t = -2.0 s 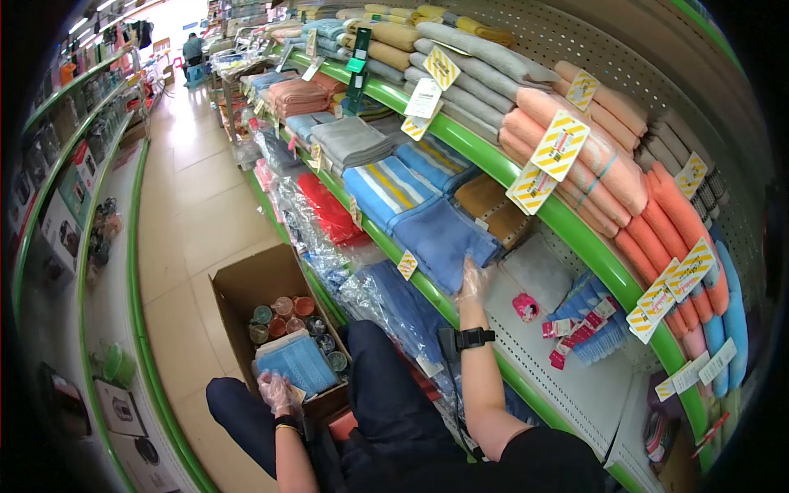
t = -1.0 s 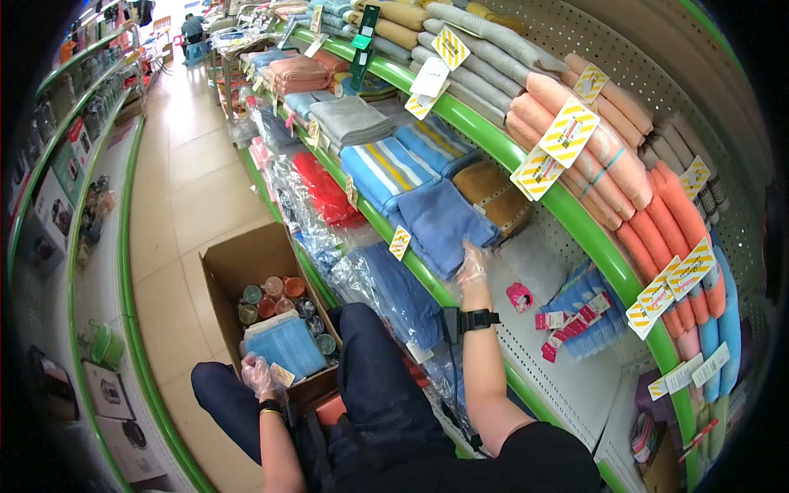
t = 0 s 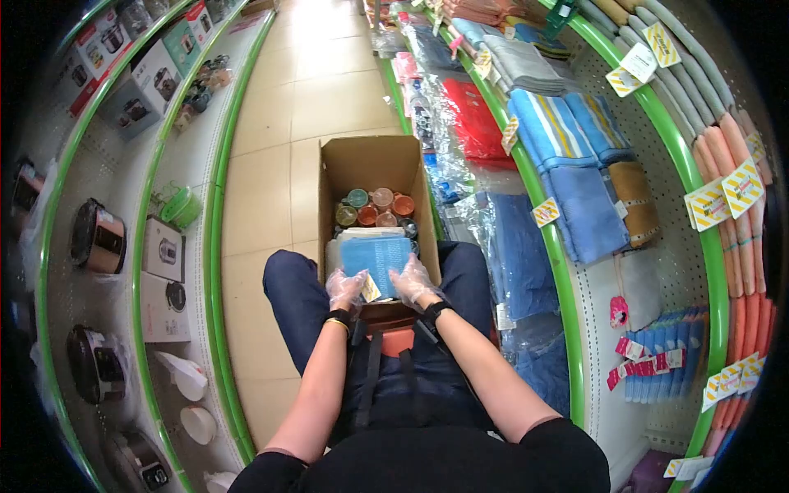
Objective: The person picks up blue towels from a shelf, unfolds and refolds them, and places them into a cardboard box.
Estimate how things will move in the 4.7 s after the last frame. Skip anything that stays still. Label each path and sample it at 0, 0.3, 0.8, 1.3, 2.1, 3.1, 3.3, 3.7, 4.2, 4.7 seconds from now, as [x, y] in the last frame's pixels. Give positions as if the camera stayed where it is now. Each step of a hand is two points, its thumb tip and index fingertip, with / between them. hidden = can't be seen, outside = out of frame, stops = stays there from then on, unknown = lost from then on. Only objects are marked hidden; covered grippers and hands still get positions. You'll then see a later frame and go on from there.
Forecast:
light blue folded towel: [376, 265] [378, 264] [399, 269] [539, 295] [604, 298] stops
light blue folded towel: hidden hidden hidden [386, 265] [386, 265] [382, 265] [389, 269] [405, 263] [605, 306] [614, 302]
left hand: [364, 273]/[346, 273] [364, 268]/[354, 267] [366, 271]/[368, 273] [371, 268]/[369, 262] [354, 267]/[347, 262] [375, 269]/[367, 267] [381, 269]/[377, 261] [369, 267]/[373, 264] [349, 257]/[350, 260] [347, 259]/[349, 261]
right hand: [394, 271]/[412, 255] [395, 271]/[409, 273] [435, 258]/[420, 260] [576, 317]/[573, 301] [617, 330]/[627, 325] [395, 281]/[417, 268] [409, 267]/[412, 270] [440, 267]/[428, 259] [621, 339]/[623, 326] [628, 325]/[630, 319]

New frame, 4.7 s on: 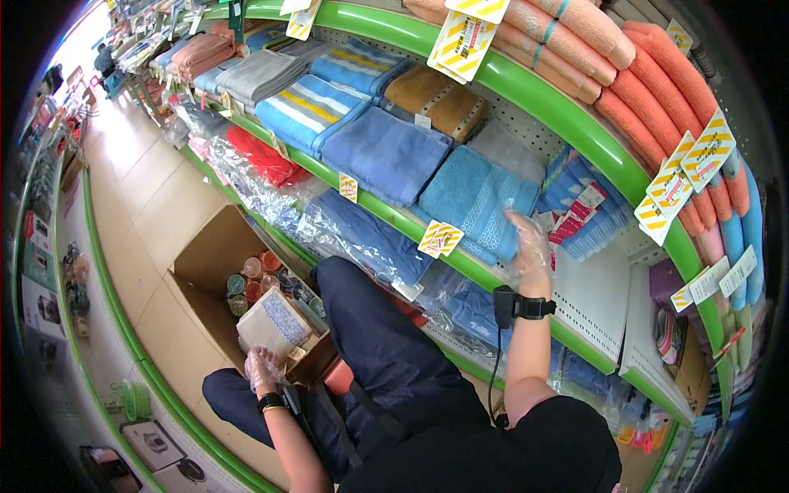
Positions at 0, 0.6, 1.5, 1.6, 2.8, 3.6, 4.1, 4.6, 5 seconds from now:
light blue folded towel: [471, 208] [471, 208] [471, 208] [471, 208] [471, 208] [469, 207] [502, 213] [293, 327] [271, 330]
light blue folded towel: [480, 203] [476, 203] [499, 193] [464, 215] [274, 326] [274, 326] [274, 326] [274, 326] hidden
right hand: [509, 213]/[511, 203] [503, 211]/[508, 207] [533, 240]/[530, 224] [502, 265]/[498, 248] [399, 264]/[393, 240] [512, 210]/[502, 204] [522, 256]/[519, 243] [304, 322]/[293, 305] [296, 324]/[292, 308]

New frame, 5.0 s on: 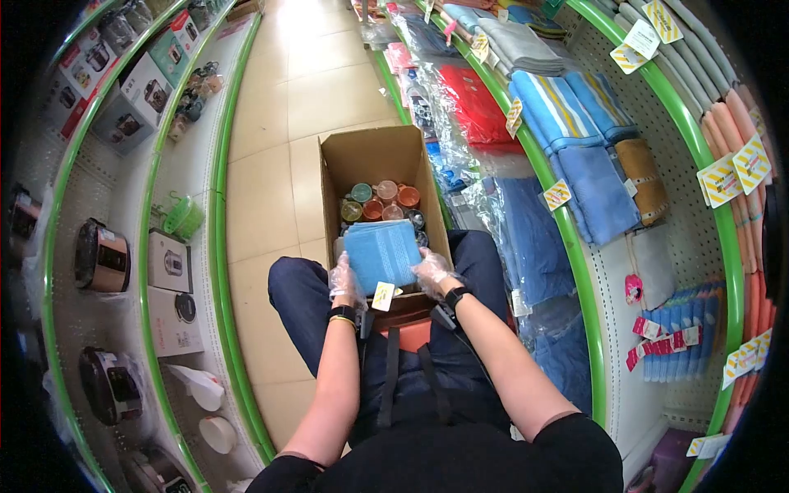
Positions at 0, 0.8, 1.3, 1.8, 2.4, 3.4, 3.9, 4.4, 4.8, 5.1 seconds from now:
periwinkle blue folded towel: [597, 192] [597, 192] [597, 192] [599, 192] [488, 250] [387, 249] stops
left hand: [344, 252]/[353, 261] [366, 254]/[356, 255] [366, 257]/[357, 259] [363, 257]/[355, 257] [352, 244]/[356, 239] [361, 249]/[353, 237] [368, 252]/[359, 250] [368, 253]/[365, 251] [367, 254]/[365, 251] [361, 254]/[359, 252]
right hand: [412, 266]/[416, 250] [490, 233]/[489, 220] [617, 242]/[599, 226] [634, 209]/[622, 198] [534, 258]/[521, 255] [425, 269]/[430, 251] [638, 256]/[622, 246] [627, 234]/[606, 230] [632, 202]/[615, 192] [623, 217]/[619, 208]

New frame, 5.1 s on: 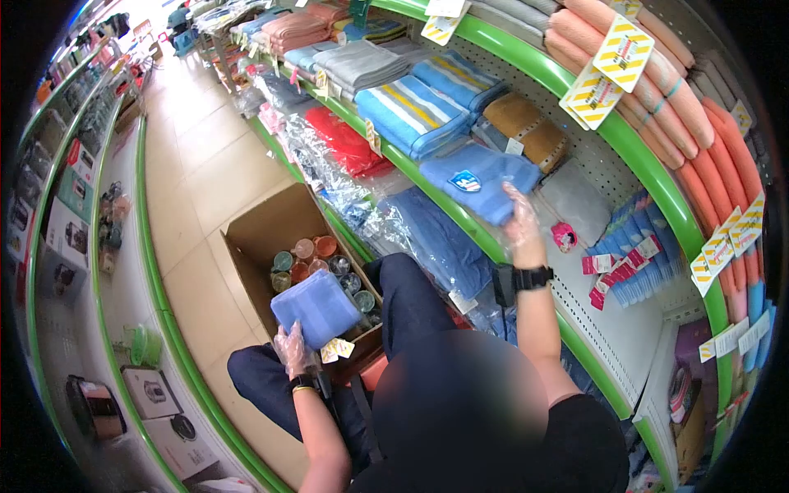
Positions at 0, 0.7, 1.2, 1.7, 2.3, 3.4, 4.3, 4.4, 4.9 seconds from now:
periwinkle blue folded towel: [316, 308] [297, 299] [287, 306] [278, 314] hidden [315, 310] [338, 336] [347, 339] [357, 357]
blue towel with sticker: [480, 180] [345, 320] [319, 315] [315, 312] [313, 308] [480, 171] [471, 182] stops
left hand: [296, 323]/[295, 321] [296, 324]/[296, 324] [297, 329]/[299, 329] [298, 321]/[296, 323] [290, 319]/[297, 325] [298, 325]/[296, 325] [320, 352]/[311, 333] [323, 359]/[316, 339] [333, 364]/[317, 339]
right hand: [512, 181]/[507, 173] [373, 311]/[361, 285] [335, 306]/[340, 293] [336, 300]/[342, 286] [324, 304]/[326, 290] [502, 196]/[525, 186] [378, 309]/[357, 317] [395, 303]/[364, 311] [404, 286]/[360, 311]

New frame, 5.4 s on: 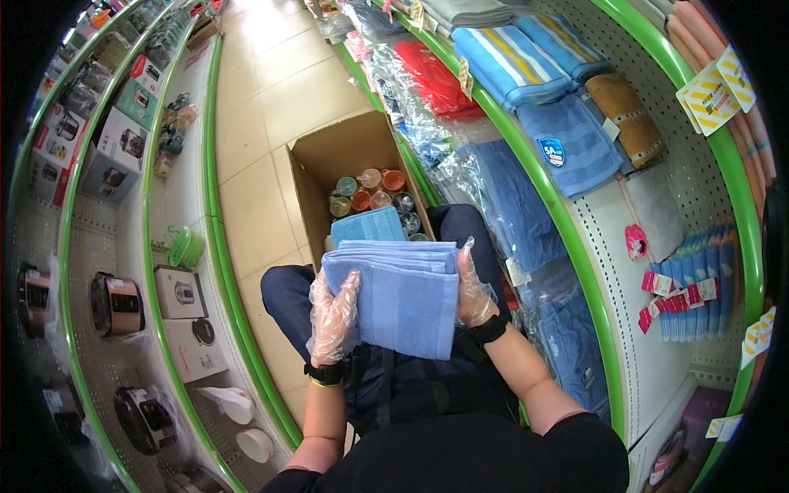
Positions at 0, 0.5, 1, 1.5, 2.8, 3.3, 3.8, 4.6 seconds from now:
periwinkle blue folded towel: [394, 298] [392, 292] [417, 305] [402, 315] [477, 217] [582, 133] [585, 133] [575, 137]
light blue folded towel: [367, 227] [367, 227] [367, 227] [367, 227] [367, 227] [367, 227] [367, 227] [361, 243]
left hand: [359, 276]/[357, 260] [350, 277]/[340, 264] [396, 317]/[394, 295] [383, 299]/[380, 288] [337, 259]/[328, 240] [345, 263]/[341, 254] [338, 253]/[333, 252] [344, 259]/[336, 255]
right hand: [468, 250]/[410, 255] [421, 311]/[413, 265] [426, 320]/[413, 286] [416, 339]/[398, 296] [512, 241]/[519, 213] [593, 157]/[595, 156] [593, 164]/[603, 151] [554, 172]/[570, 141]

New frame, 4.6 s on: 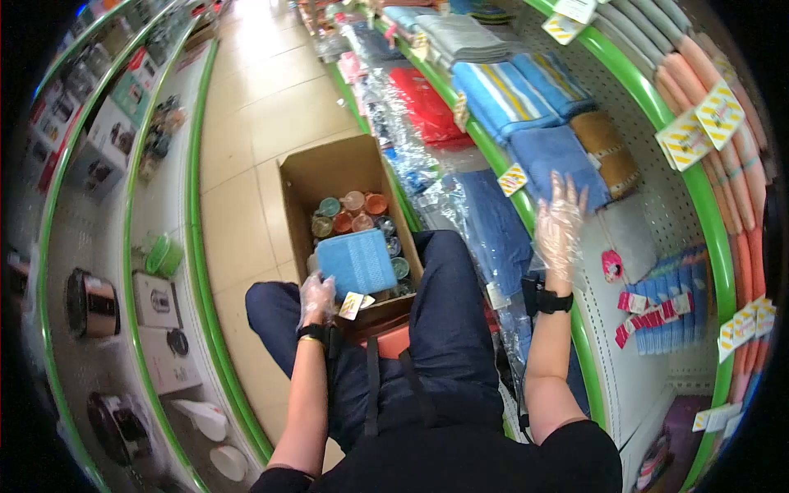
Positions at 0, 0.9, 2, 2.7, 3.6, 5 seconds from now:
light blue folded towel: [356, 263] [352, 261] [555, 264] [590, 261] stops
light blue folded towel: hidden hidden [362, 264] [362, 264] [353, 260] [543, 276]
left hand: [330, 279]/[322, 275] [344, 280]/[337, 282] [328, 268]/[330, 275] [330, 269]/[332, 272] [337, 284]/[334, 289] [340, 274]/[346, 276]
right hand: [540, 202]/[556, 174] [372, 270]/[391, 262] [589, 288]/[604, 264] [614, 285]/[635, 283] [351, 293]/[353, 280] [574, 296]/[573, 272]

